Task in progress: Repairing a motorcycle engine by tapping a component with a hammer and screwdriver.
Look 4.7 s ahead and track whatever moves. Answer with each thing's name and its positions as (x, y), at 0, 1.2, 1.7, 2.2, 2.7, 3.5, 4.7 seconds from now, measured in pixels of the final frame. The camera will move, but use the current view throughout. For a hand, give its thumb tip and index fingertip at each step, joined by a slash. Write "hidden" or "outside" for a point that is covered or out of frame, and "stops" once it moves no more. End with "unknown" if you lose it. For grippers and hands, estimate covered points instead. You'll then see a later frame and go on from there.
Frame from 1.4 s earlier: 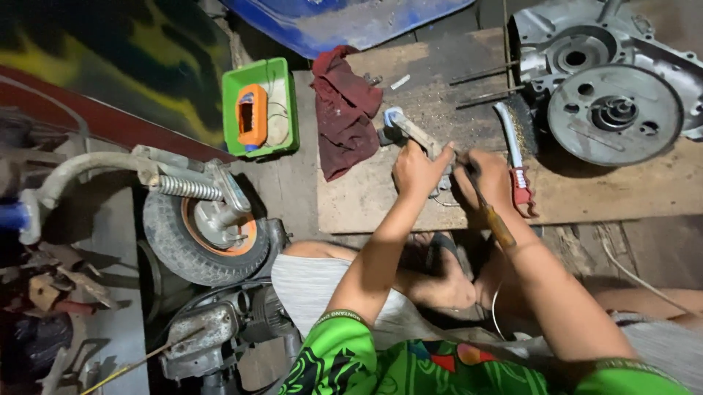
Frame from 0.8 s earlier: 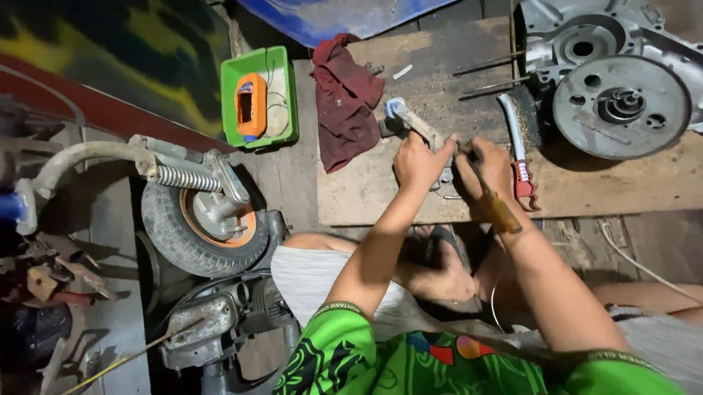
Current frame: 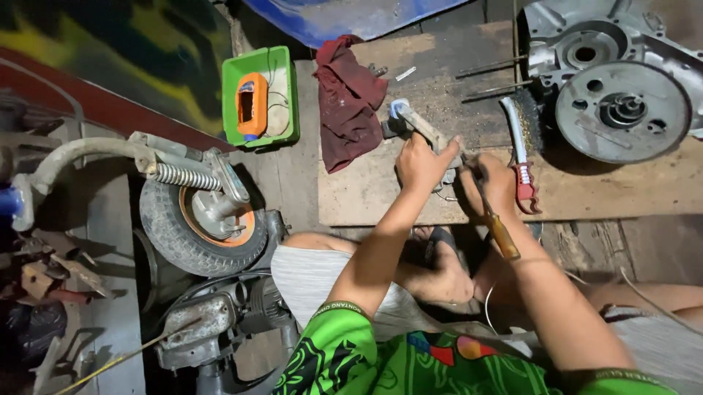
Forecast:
amber-handled screwdriver: (491, 217) (477, 221) (492, 209) (492, 228) (511, 211) (502, 201) (497, 206)
right hand: (466, 168)/(471, 175) (463, 188)/(469, 192) (466, 169)/(471, 170) (464, 183)/(472, 187) (467, 161)/(472, 158) (465, 156)/(469, 161) (463, 166)/(466, 166)

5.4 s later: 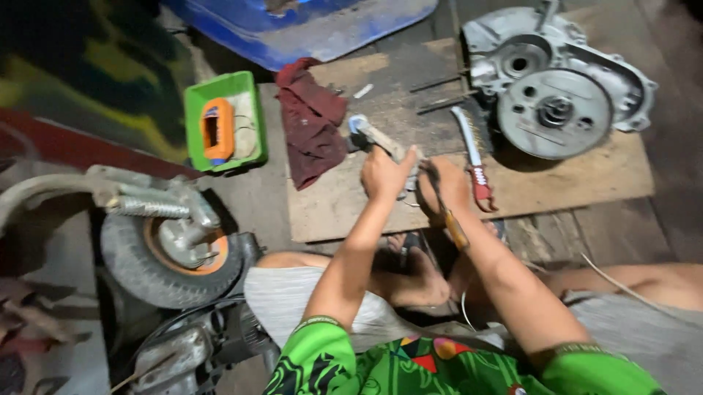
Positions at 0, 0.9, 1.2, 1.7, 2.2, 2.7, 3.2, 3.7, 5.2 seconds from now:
amber-handled screwdriver: (446, 213) (439, 219) (436, 226) (433, 211) (425, 200) (421, 205) (430, 199) (451, 206) (446, 196)
right hand: (424, 176)/(426, 166) (419, 181)/(425, 175) (417, 184)/(424, 185) (416, 180)/(422, 174) (419, 173)/(422, 171) (416, 178)/(421, 176) (421, 172)/(422, 171) (425, 179)/(427, 180) (420, 168)/(417, 161)

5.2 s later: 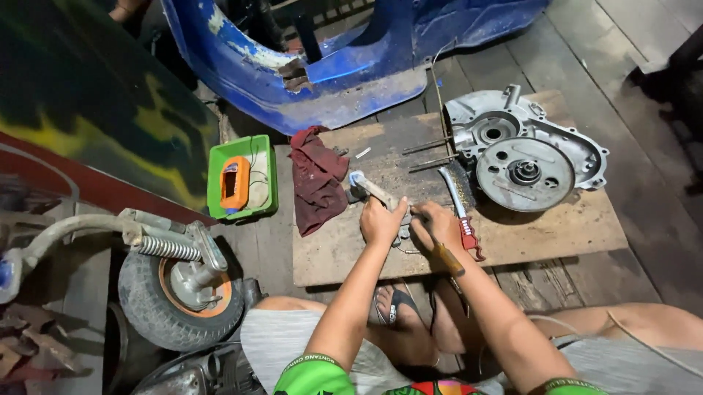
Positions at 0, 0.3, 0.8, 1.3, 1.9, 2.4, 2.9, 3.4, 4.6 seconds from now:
gray metal pedal assembly with blue tip: (386, 200) (386, 199) (386, 199) (385, 199) (387, 200) (387, 200) (387, 199) (368, 190) (389, 189)
amber-handled screwdriver: (438, 245) (440, 249) (433, 250) (443, 260) (443, 260) (441, 253) (435, 247) (482, 251) (467, 242)
right hand: (414, 219)/(411, 212) (414, 220)/(415, 216) (410, 222)/(414, 221) (417, 228)/(415, 220) (417, 228)/(415, 221) (416, 225)/(414, 219) (413, 221)/(412, 211) (437, 212)/(435, 205) (425, 216)/(425, 206)

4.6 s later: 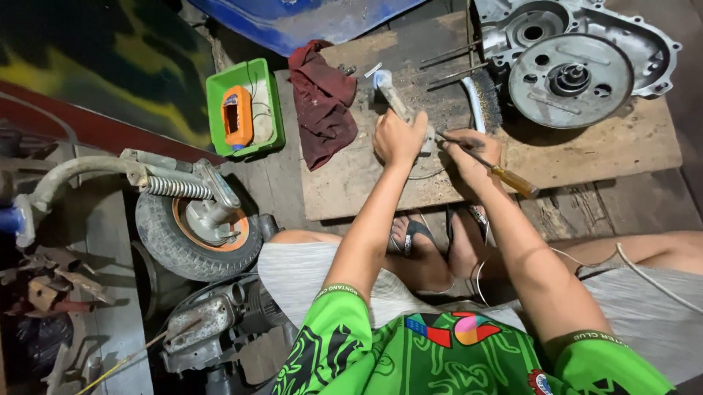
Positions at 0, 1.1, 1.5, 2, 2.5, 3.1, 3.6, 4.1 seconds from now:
amber-handled screwdriver: (492, 168) (476, 172) (476, 167) (457, 183) (445, 189) (436, 185) (432, 194) (432, 196)
left hand: (422, 116)/(402, 120) (424, 105)/(413, 118) (424, 104)/(412, 117) (426, 110)/(412, 119) (425, 112)/(411, 119) (428, 113)/(414, 119) (426, 116)/(407, 119) (434, 129)/(403, 127)
right hand: (445, 141)/(444, 129) (440, 141)/(441, 139) (437, 141)/(440, 139) (436, 147)/(438, 144) (439, 150)/(442, 149) (430, 156)/(437, 150) (427, 164)/(433, 156) (428, 164)/(435, 158)

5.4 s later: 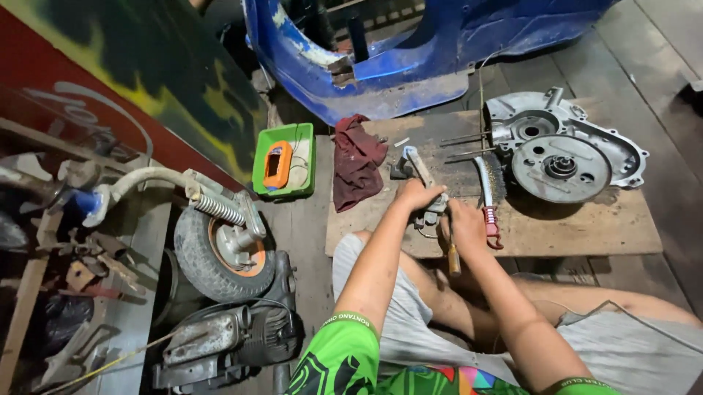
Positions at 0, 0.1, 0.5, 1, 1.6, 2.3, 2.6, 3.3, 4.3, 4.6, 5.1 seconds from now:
gray metal pedal assembly with blue tip: (425, 183) (425, 181) (418, 193) (416, 186) stops
amber-handled screwdriver: (451, 246) (454, 248) (451, 247) (442, 245) (453, 250) (449, 252) (448, 248) (445, 243) (444, 246) (444, 260) (444, 253)
left hand: (448, 188)/(423, 187) (454, 187)/(424, 190) (440, 190)/(412, 198) (437, 185)/(412, 198) stops
right hand: (446, 217)/(448, 210) (447, 218)/(450, 211) (442, 222)/(446, 217) (437, 223)/(440, 215) (441, 224)/(444, 218) (439, 225)/(443, 218) (439, 222)/(443, 216) (437, 221)/(442, 213) (439, 220)/(444, 216) (437, 230)/(443, 221) (438, 228)/(444, 219)

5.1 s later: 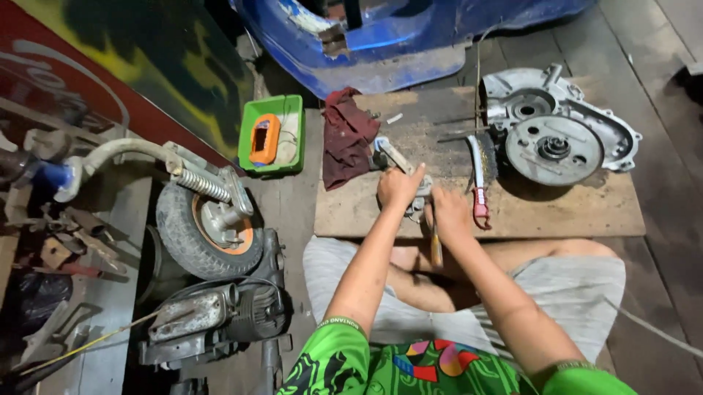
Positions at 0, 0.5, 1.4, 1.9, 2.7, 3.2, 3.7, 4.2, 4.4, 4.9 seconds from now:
gray metal pedal assembly with blue tip: (404, 167) (407, 167) (402, 170) (399, 183) (396, 190) (408, 189) stops
amber-handled screwdriver: (434, 233) (432, 241) (426, 233) (421, 242) (426, 228) (429, 227) (434, 233) (431, 228) (436, 228) (450, 223)
left hand: (425, 166)/(399, 178) (426, 167)/(400, 179) (422, 165)/(396, 175) (395, 196)/(377, 185) (394, 209)/(384, 180) (408, 206)/(395, 187) (411, 205)/(396, 187) (410, 205)/(395, 188) (407, 201)/(395, 188) (400, 187)/(400, 182)
right hand: (429, 207)/(435, 199) (428, 211)/(433, 205) (423, 204)/(428, 199) (415, 205)/(422, 201) (413, 202)/(416, 194) (420, 203)/(421, 194) (420, 208)/(424, 201) (420, 204)/(425, 201) (423, 204)/(428, 200) (428, 196)/(431, 191)

